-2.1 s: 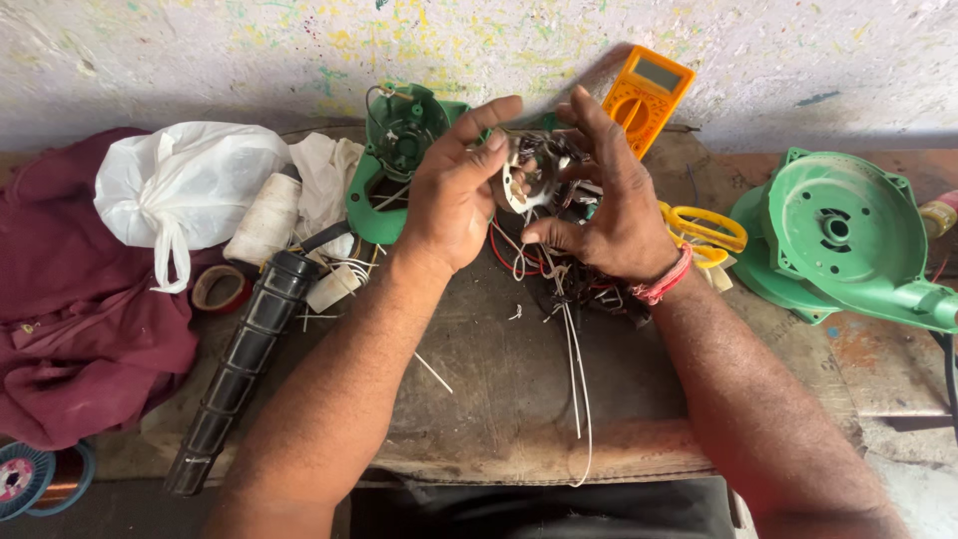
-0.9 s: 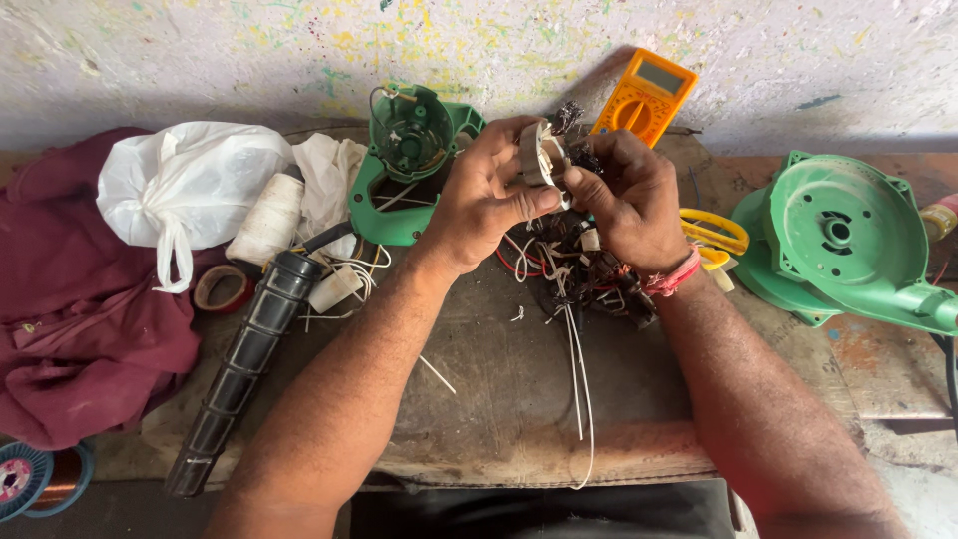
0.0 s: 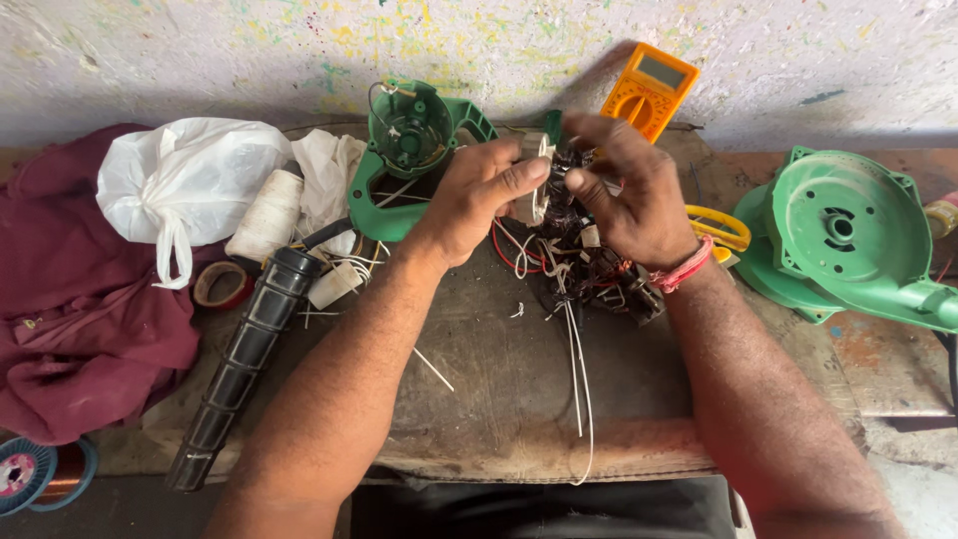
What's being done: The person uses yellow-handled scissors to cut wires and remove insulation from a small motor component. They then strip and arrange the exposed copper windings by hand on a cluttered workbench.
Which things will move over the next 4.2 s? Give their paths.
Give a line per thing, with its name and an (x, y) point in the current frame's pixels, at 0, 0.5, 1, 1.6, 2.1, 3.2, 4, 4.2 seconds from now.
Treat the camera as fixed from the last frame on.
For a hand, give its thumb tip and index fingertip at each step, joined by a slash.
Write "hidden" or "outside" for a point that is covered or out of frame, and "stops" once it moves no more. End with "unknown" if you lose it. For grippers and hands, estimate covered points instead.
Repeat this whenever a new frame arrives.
small motor stator with white rim: (531, 180) (530, 183) (519, 178) (526, 175) (539, 173) (507, 171) (500, 261) (498, 252)
yellow-handled scissors: (693, 225) (693, 225) (693, 225) (693, 225) (693, 225) (693, 225) (664, 239) (679, 255)
left hand: (537, 161)/(554, 173) (538, 167)/(552, 165) (520, 144)/(531, 173) (543, 194)/(548, 161) (544, 183)/(552, 168) (499, 135)/(524, 163) (514, 239)/(500, 255) (507, 236)/(498, 246)
right hand: (564, 177)/(568, 122) (559, 189)/(573, 171) (558, 181)/(572, 162) (552, 190)/(547, 180) (553, 196)/(562, 186) (651, 127)/(665, 121) (689, 221)/(671, 193) (694, 222)/(686, 188)

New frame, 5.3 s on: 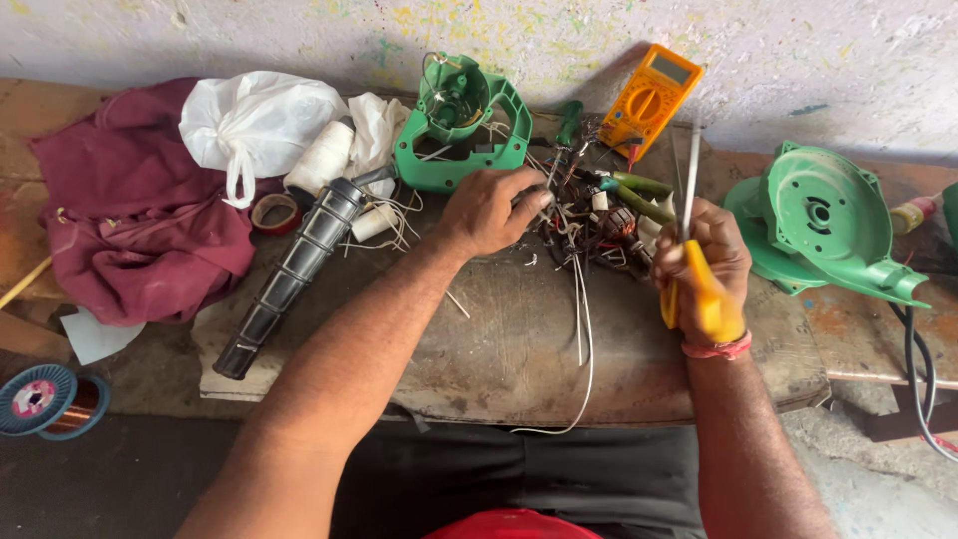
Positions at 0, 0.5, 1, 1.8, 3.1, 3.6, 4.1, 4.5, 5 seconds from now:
yellow-handled scissors: (687, 247) (660, 248) (610, 273) (600, 261) (582, 260) (575, 275) (570, 285) (571, 282) (598, 239)
left hand: (547, 196)/(541, 188) (537, 188)/(530, 185) (533, 183)/(527, 183) (532, 182)/(529, 184) (538, 188)/(532, 190) (536, 186)/(529, 189) (534, 183)/(524, 189) stops
right hand: (668, 250)/(681, 206) (649, 246)/(634, 226) (602, 291)/(600, 234) (596, 272)/(586, 238) (607, 281)/(573, 245) (600, 307)/(567, 255) (578, 307)/(551, 260) (558, 303)/(555, 250) (586, 237)/(569, 229)

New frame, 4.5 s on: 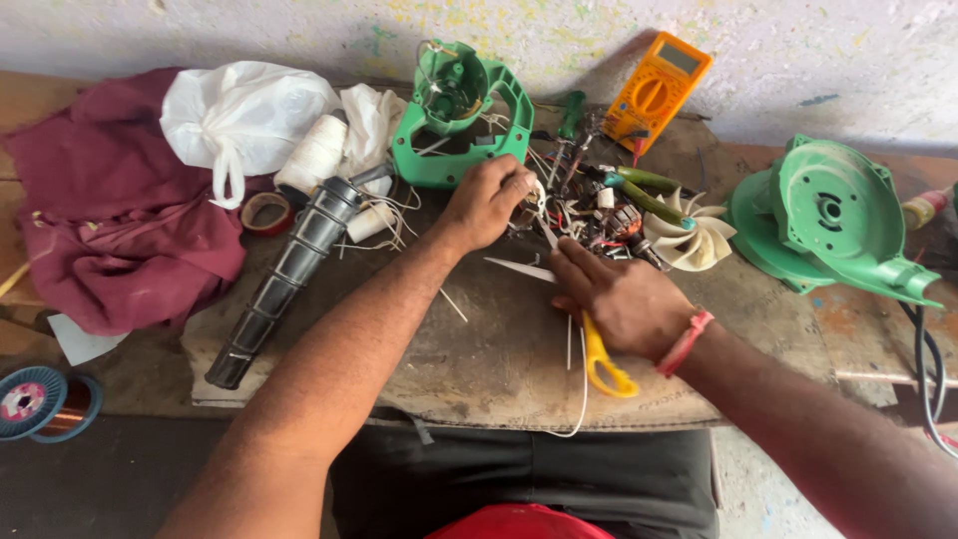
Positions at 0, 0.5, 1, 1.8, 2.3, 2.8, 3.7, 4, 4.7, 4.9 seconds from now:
yellow-handled scissors: (578, 292) (609, 249) (604, 233) (570, 263) (605, 202) (598, 202) (582, 233) (581, 235) (554, 287) (606, 283)
right hand: (561, 306)/(557, 251) (590, 237)/(571, 229) (580, 215)/(570, 221) (546, 238)/(556, 245) (574, 197)/(565, 205) (568, 195)/(561, 204) (555, 217)/(548, 221) (556, 222)/(546, 219) (543, 288)/(530, 257) (583, 280)/(581, 253)

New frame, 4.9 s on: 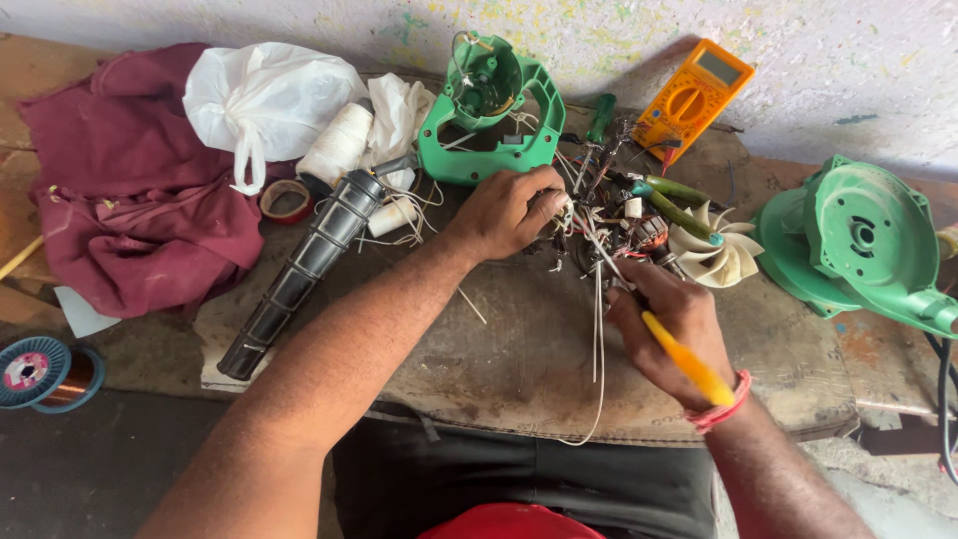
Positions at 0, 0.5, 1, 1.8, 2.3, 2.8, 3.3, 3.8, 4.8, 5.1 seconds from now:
yellow-handled scissors: (636, 299) (640, 279) (636, 255) (603, 270) (606, 266) (588, 290) (582, 295) (628, 270) (577, 280) (566, 283)
right hand: (613, 295)/(611, 266) (627, 259)/(608, 249) (605, 255)/(592, 243) (594, 269)/(576, 253) (589, 260)/(582, 252) (583, 297)/(566, 258) (584, 305)/(566, 261) (605, 267)/(590, 249) (576, 279)/(568, 257) (567, 282)/(565, 262)

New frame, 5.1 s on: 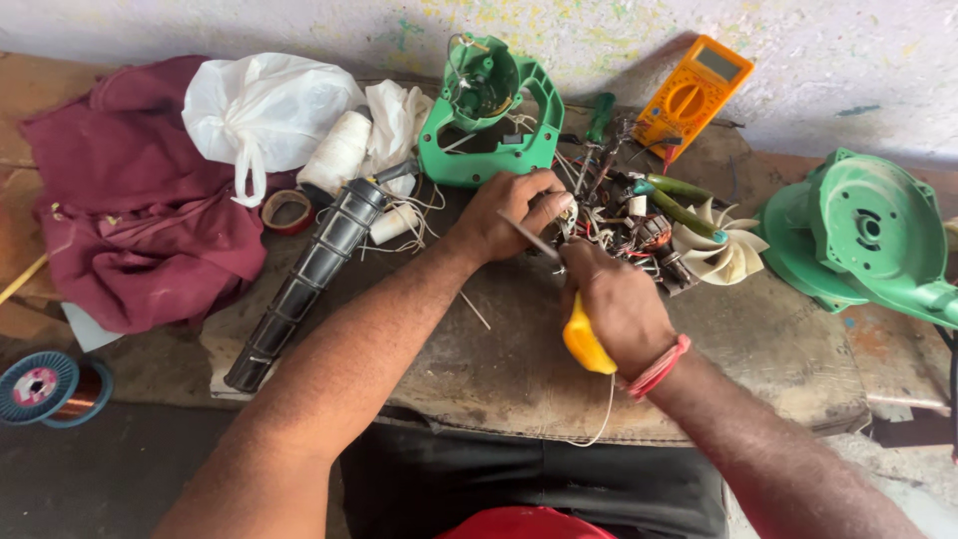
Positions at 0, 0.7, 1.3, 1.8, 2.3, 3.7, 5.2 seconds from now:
yellow-handled scissors: (572, 284) (648, 284) (627, 322) (624, 326) (629, 307) (644, 297) (637, 259)
left hand: (569, 199)/(559, 198) (566, 204)/(559, 194) (551, 186)/(546, 180) (556, 196)/(562, 178) (567, 194)/(571, 168) (554, 259)/(561, 178) (536, 271)/(566, 184)
right hand: (573, 283)/(571, 263) (620, 277)/(608, 252) (608, 320)/(615, 287) (609, 325)/(603, 296) (611, 290)/(598, 280) (635, 277)/(623, 267) (607, 260)/(601, 257)

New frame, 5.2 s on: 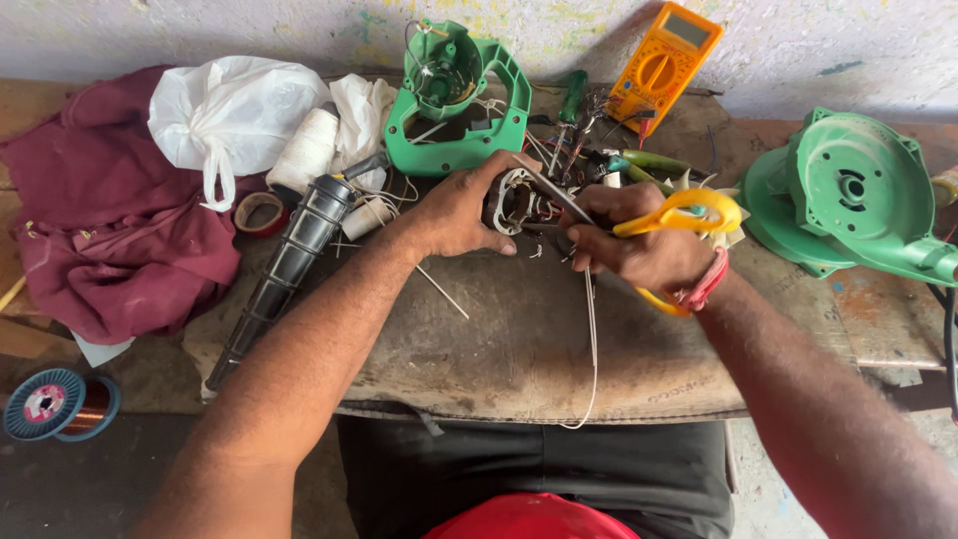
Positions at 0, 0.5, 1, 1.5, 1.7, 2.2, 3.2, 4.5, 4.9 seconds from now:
yellow-handled scissors: (606, 232) (561, 274) (603, 248) (510, 280) (598, 233) (507, 259) (551, 265) (562, 172) (528, 196)
left hand: (513, 254)/(533, 164) (510, 252)/(527, 163) (514, 252)/(530, 161) (520, 240)/(523, 153) (514, 249)/(525, 160) (515, 231)/(520, 152) (521, 239)/(519, 159) (516, 246)/(516, 154) (513, 241)/(510, 158)
right hand: (577, 236)/(571, 234) (540, 252)/(545, 253) (593, 222)/(576, 222) (513, 285)/(512, 261) (580, 212)/(569, 219) (507, 271)/(513, 251) (546, 262)/(503, 233) (529, 178)/(526, 178) (522, 221)/(512, 210)

